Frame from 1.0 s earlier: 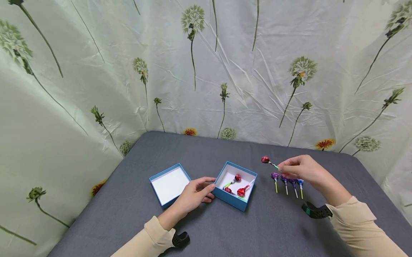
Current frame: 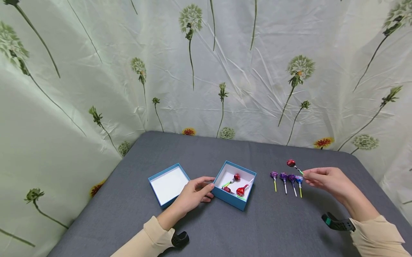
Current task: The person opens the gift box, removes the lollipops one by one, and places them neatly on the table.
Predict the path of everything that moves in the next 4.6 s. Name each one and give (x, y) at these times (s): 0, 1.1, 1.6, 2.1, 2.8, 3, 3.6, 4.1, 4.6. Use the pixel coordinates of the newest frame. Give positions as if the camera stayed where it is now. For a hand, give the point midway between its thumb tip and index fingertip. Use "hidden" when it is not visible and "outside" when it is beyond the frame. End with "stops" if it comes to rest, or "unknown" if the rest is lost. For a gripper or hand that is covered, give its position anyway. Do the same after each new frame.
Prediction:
dark red lollipop with green stick: (295, 166) (311, 183) (308, 186) stops
right hand: (303, 176) (315, 194) (310, 199) (308, 199) (307, 198) (307, 198) (300, 180) (269, 169) (247, 173)

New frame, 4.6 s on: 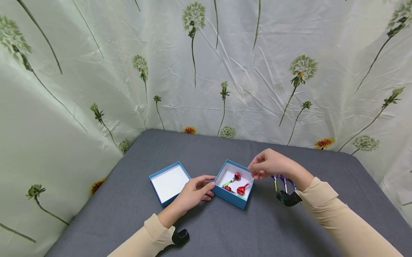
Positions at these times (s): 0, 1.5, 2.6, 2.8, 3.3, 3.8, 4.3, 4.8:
dark red lollipop with green stick: (230, 190) (229, 188) (229, 185) (229, 185) (229, 185) (228, 186) (226, 184) (227, 180)
right hand: (248, 172) (226, 186) (232, 185) (231, 185) (231, 188) (230, 187) (230, 186) (229, 184)

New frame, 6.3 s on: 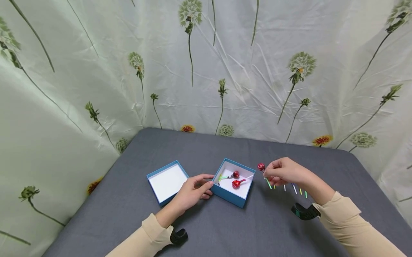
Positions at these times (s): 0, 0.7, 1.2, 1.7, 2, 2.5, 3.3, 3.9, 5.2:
dark red lollipop with green stick: (264, 172) (275, 190) (277, 199) stops
right hand: (264, 179) (276, 197) (277, 205) (277, 207) (276, 207) (275, 207) (277, 208) (280, 209) (273, 180)

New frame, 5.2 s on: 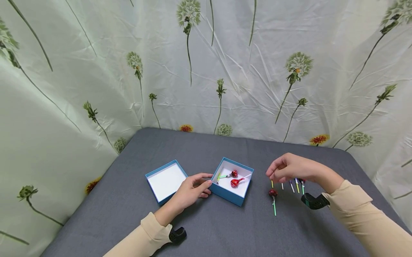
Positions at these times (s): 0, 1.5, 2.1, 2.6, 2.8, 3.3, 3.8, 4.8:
bright red lollipop with white stick: (238, 182) (238, 182) (238, 182) (238, 182) (237, 181) (237, 184) (243, 188) (245, 188)
right hand: (270, 179) (244, 168) (237, 173) (238, 178) (238, 179) (238, 182) (241, 183) (245, 184)

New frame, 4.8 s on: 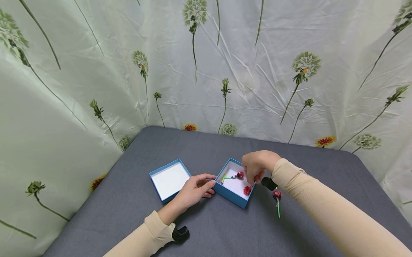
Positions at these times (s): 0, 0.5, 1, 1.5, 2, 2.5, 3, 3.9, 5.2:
bright red lollipop with white stick: (248, 188) (249, 187) (247, 180) (248, 172) (255, 167) (267, 166) (284, 170) (297, 187) (293, 201)
right hand: (250, 185) (251, 183) (253, 178) (255, 173) (263, 170) (275, 170) (293, 176) (307, 193) (299, 212)

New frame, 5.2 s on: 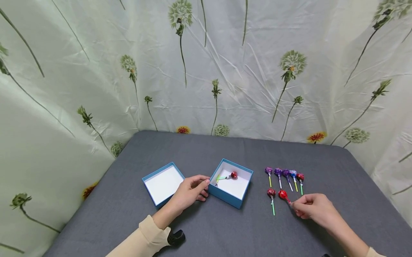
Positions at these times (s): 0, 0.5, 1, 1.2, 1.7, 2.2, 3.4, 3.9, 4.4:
right hand: (293, 209) (288, 210) (286, 209) (286, 210) (285, 208) (285, 209) (283, 204) (279, 197) (270, 189)

